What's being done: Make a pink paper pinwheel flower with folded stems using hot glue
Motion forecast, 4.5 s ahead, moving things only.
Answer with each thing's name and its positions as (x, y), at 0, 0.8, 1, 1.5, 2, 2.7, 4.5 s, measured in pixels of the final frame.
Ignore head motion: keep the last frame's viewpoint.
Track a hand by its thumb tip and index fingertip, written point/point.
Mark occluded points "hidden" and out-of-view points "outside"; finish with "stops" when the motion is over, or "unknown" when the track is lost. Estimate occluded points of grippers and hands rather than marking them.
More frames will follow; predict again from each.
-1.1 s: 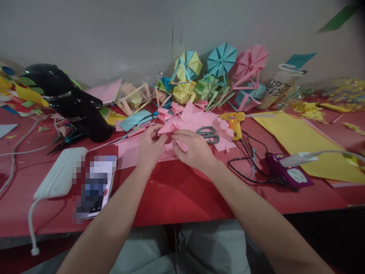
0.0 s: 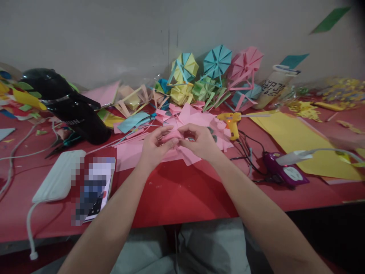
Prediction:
yellow hot glue gun: (230, 122) (230, 122) (230, 122) (230, 122) (219, 124) (198, 129) hidden
left hand: (178, 140)/(175, 131) (176, 135)/(171, 134) (178, 137)/(172, 131) (170, 137)/(167, 131) (171, 138)/(170, 135) (169, 139)/(169, 135) (168, 137)/(168, 133)
right hand: (174, 140)/(177, 135) (172, 139)/(176, 131) (173, 139)/(176, 129) (220, 129)/(230, 135) unknown

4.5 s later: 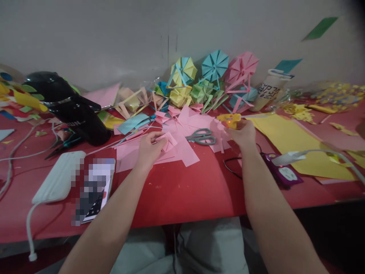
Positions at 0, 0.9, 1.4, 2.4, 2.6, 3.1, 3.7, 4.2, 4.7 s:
folded pink paper petal unit: (175, 111) (174, 111) (193, 125) (189, 139) (188, 142) (194, 144) (192, 132) (184, 135) (183, 139)
left hand: (167, 138)/(167, 134) (168, 140)/(169, 136) (168, 139)/(168, 135) (168, 138)/(168, 133) (168, 137)/(167, 131) (164, 135)/(164, 129) (165, 137)/(165, 131) (172, 143)/(174, 137) (172, 143)/(173, 139)

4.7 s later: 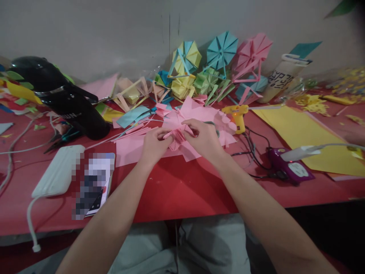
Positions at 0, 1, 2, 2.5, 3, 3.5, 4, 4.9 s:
left hand: (174, 137)/(175, 133) (169, 139)/(171, 126) (176, 142)/(179, 134) (174, 144)/(180, 133) (174, 135)/(174, 125) (180, 139)/(177, 127) (180, 144)/(177, 130) (179, 139)/(174, 129)
right hand: (186, 132)/(180, 125) (179, 140)/(170, 136) (180, 150)/(172, 133) (178, 149)/(172, 134) (181, 130)/(179, 124) (179, 133)/(178, 126) (179, 137)/(179, 130) (184, 126)/(186, 124)

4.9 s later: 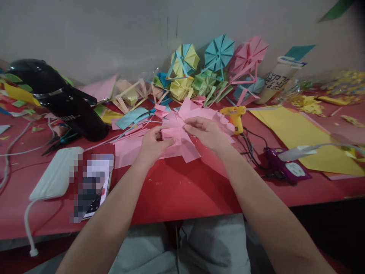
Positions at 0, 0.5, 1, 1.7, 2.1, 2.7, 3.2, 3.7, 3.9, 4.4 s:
pink folded paper flower assembly: (172, 135) (169, 137) (166, 136) (168, 136) (168, 136) (167, 135) stops
yellow hot glue gun: (234, 115) (234, 114) (223, 117) (202, 123) (200, 123) (199, 123) (199, 125) (200, 127) (212, 122) (219, 120)
left hand: (177, 140)/(172, 130) (172, 139)/(160, 130) (173, 138)/(170, 132) (170, 139)/(168, 131) (172, 138)/(169, 131) (173, 137)/(169, 130) (172, 137)/(168, 129) (168, 137)/(166, 128) stops
right hand: (183, 127)/(184, 126) (228, 122)/(237, 126) unknown

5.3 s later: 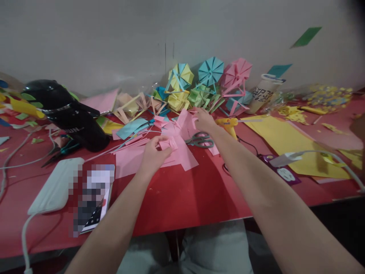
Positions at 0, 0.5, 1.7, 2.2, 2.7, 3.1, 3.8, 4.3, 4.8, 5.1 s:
folded pink paper petal unit: (193, 112) (201, 108) (190, 135) (190, 136) (185, 138) (184, 139) (181, 139) (181, 139) hidden hidden
right hand: (197, 121)/(190, 120) (200, 114)/(197, 106) (190, 139)/(187, 134) (185, 140)/(188, 134) (184, 141)/(183, 133) (184, 142)/(182, 134) (182, 142)/(180, 136) (181, 143)/(178, 136) (178, 142)/(175, 136) (176, 143)/(173, 138)

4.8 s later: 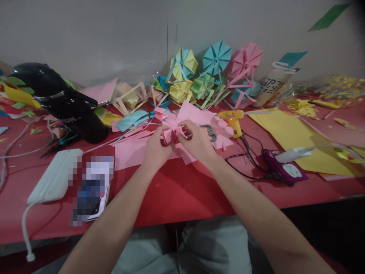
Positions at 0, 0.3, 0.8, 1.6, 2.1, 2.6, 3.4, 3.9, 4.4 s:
left hand: (172, 143)/(172, 130) (172, 142)/(171, 130) (170, 142)/(169, 127) (168, 139)/(167, 126) (170, 138)/(170, 125) stops
right hand: (179, 135)/(176, 129) (177, 135)/(174, 131) (174, 138)/(170, 137) (173, 138)/(178, 125) (171, 136)/(173, 132) (171, 139)/(172, 136) (174, 142)/(179, 129) (226, 129)/(234, 134) (223, 118)/(222, 115)

